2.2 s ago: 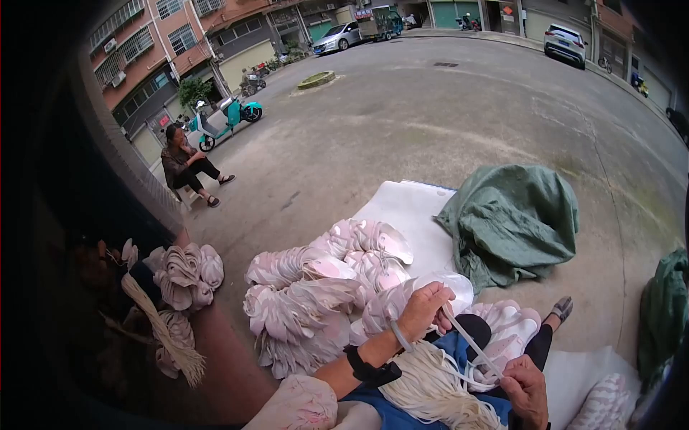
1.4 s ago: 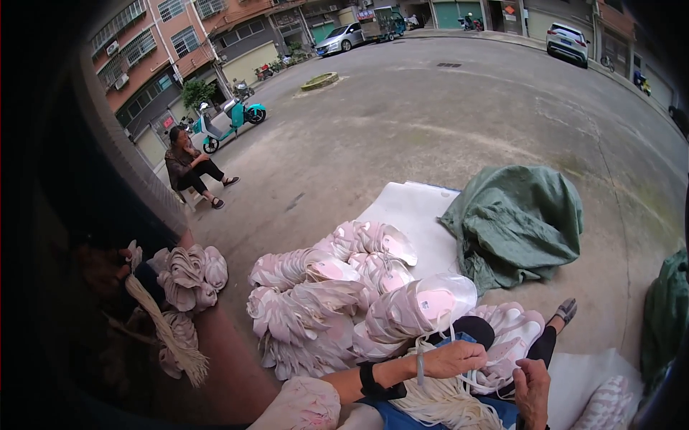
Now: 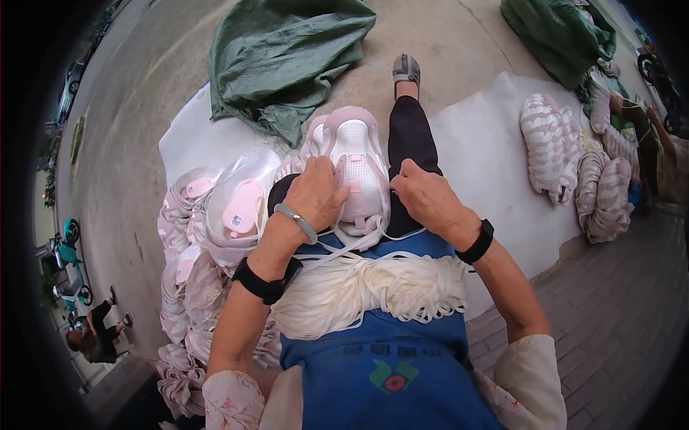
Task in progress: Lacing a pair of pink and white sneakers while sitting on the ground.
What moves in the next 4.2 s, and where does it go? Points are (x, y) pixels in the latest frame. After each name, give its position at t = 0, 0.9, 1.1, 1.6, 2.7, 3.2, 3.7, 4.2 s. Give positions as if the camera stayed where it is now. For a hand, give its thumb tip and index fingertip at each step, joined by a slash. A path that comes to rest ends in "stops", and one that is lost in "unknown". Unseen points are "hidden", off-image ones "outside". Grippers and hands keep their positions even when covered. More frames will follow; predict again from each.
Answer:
white shoelace: (361, 243) (369, 239) (369, 239) (368, 239) (364, 241) (362, 243) (371, 167) (363, 164)
left hand: (344, 187)/(327, 172) (346, 172)/(339, 167) (351, 170)/(345, 162) (353, 167)/(349, 162) (349, 165)/(346, 158) (346, 169)/(341, 163) (346, 170)/(343, 163) (329, 167)/(324, 166)
right hand: (402, 190)/(404, 189) (373, 165)/(375, 161) (374, 167)/(376, 162) (372, 168)/(375, 161) (372, 167)/(369, 159) (369, 167)/(368, 159) (375, 176)/(377, 163) (387, 160)/(390, 148)

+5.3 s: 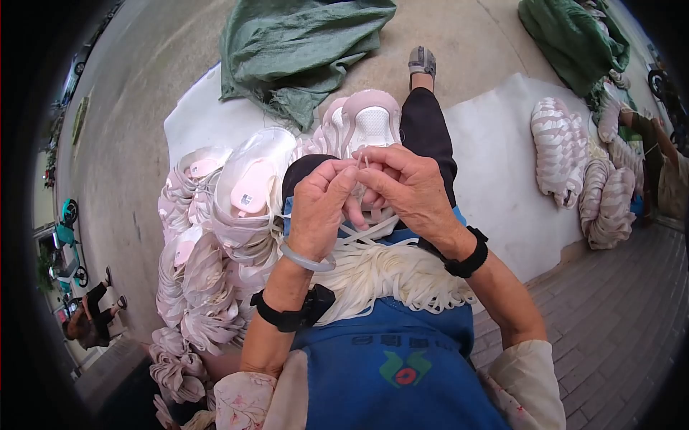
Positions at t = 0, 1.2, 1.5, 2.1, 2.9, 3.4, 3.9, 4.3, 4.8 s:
pink and white sneaker upper: (371, 145) (372, 163) (377, 168) (377, 168) (377, 168) (374, 159) stops
white shoelace: (364, 167) (309, 198) (292, 209) (418, 183) (389, 153) (371, 149) stops
right hand: (361, 175)/(359, 166) (403, 180)/(403, 176) (413, 155)/(410, 149) (415, 197)/(415, 170) (550, 158)/(546, 143) (389, 160)/(390, 151) (415, 163)/(415, 157) (395, 154)/(398, 148) (414, 154)/(412, 147)

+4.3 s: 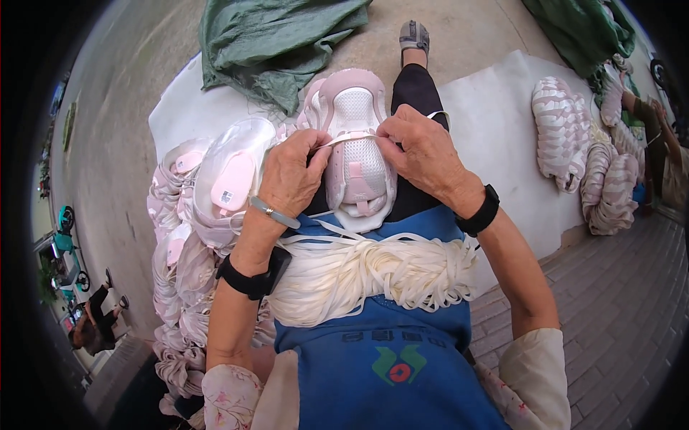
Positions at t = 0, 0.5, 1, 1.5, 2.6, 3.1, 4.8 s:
pink and white sneaker upper: (358, 147) (357, 148) (358, 147) (357, 148) (355, 147) (359, 146) (374, 144)
white shoelace: (354, 135) (356, 134) (356, 134) (352, 135) (353, 134) (360, 132) (374, 129)
left hand: (325, 150)/(323, 141) (311, 156)/(311, 138) (329, 161)/(324, 167) (327, 149)/(330, 153) (330, 134)/(322, 130) (337, 157)/(325, 128) (363, 146)/(347, 123)
right hand: (382, 140)/(386, 133) (404, 140)/(402, 132) (390, 139)/(393, 141) (390, 132)/(394, 129) (378, 130)/(386, 129) (386, 151)/(393, 124) (395, 149)/(392, 131)

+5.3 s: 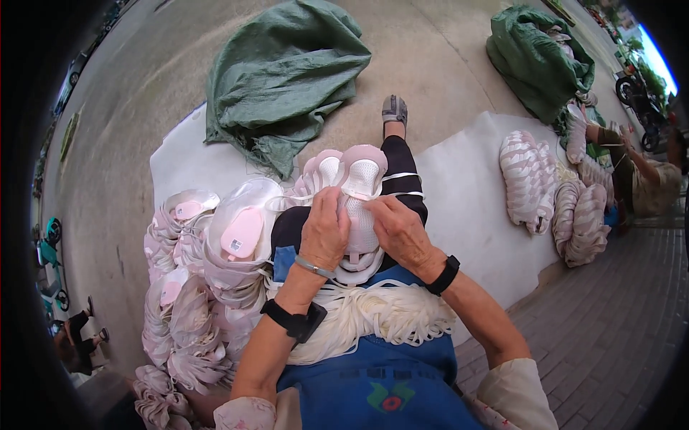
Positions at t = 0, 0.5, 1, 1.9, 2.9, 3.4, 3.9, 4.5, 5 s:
pink and white sneaker upper: (360, 210) (363, 204) (353, 208) (351, 208) (348, 200) (357, 207) stops
white shoelace: (361, 196) (367, 190) (400, 181) (384, 183) (383, 180) (342, 232) (354, 196) (423, 217) (356, 193)
left hand: (341, 211)/(336, 188) (341, 206)/(340, 186) (329, 208)/(327, 189) (325, 203)/(324, 192) (329, 198)/(324, 195) (329, 209)/(328, 199) (333, 172)/(317, 155) (349, 172)/(332, 164) (331, 185)/(323, 191)
right hand: (378, 220)/(369, 205) (375, 212)/(372, 205) (353, 205)/(358, 201) (334, 205)/(343, 199) (326, 200)/(330, 198) (349, 287)/(358, 283) (378, 179)/(375, 204) (653, 276)/(644, 291) (371, 203)/(372, 190)

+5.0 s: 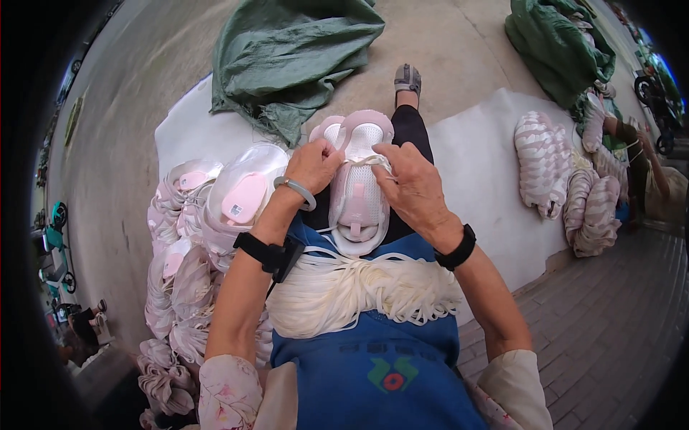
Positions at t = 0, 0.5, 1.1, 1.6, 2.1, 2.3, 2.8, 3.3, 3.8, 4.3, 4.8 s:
white shoelace: (364, 161) (361, 165) (363, 182) (370, 172) (363, 197) (358, 209) (343, 224) (339, 235) (331, 235) (359, 247) (331, 244)
left hand: (338, 153)/(330, 159) (345, 164)/(342, 161) (354, 187)/(341, 198) (347, 199)/(349, 204) (348, 204)/(353, 216) (356, 204)/(362, 215) (292, 170)/(309, 184) (216, 167)/(226, 167) (302, 279)/(309, 303) (363, 321)/(358, 329) (330, 303)/(333, 313)
right hand: (379, 172)/(381, 159) (363, 196)/(362, 191) (379, 241)/(381, 237) (382, 194)/(385, 179) (365, 242)/(366, 239) (348, 284)/(350, 278) (402, 230)/(395, 236) (500, 180)/(456, 193) (417, 231)/(397, 249) (387, 228)/(388, 225) (405, 238)/(406, 232)

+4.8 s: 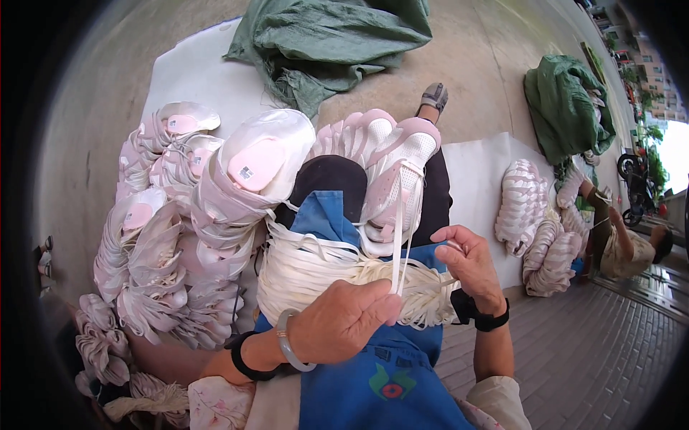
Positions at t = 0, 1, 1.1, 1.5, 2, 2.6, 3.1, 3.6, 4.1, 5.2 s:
white shoelace: (401, 242) (398, 230) (398, 229) (395, 221) (420, 181) (397, 173) (400, 179) (402, 173) (408, 176) (401, 174)
left hand: (396, 302)/(383, 312) (383, 317)/(371, 319) (384, 319)/(373, 318) (368, 230)/(382, 248) (270, 183)/(282, 190) (74, 223)/(77, 211) (341, 155)/(341, 151) (368, 158)/(359, 157) (360, 165)/(357, 162) (375, 161)/(368, 158)
right hand: (435, 248)/(432, 242) (388, 238)/(392, 219) (387, 235)/(391, 221) (389, 241)/(379, 250) (458, 231)/(445, 235) (462, 242)/(462, 227) (419, 197)/(424, 183) (447, 200)/(447, 194) (412, 252)/(417, 247) (419, 243)/(422, 241)

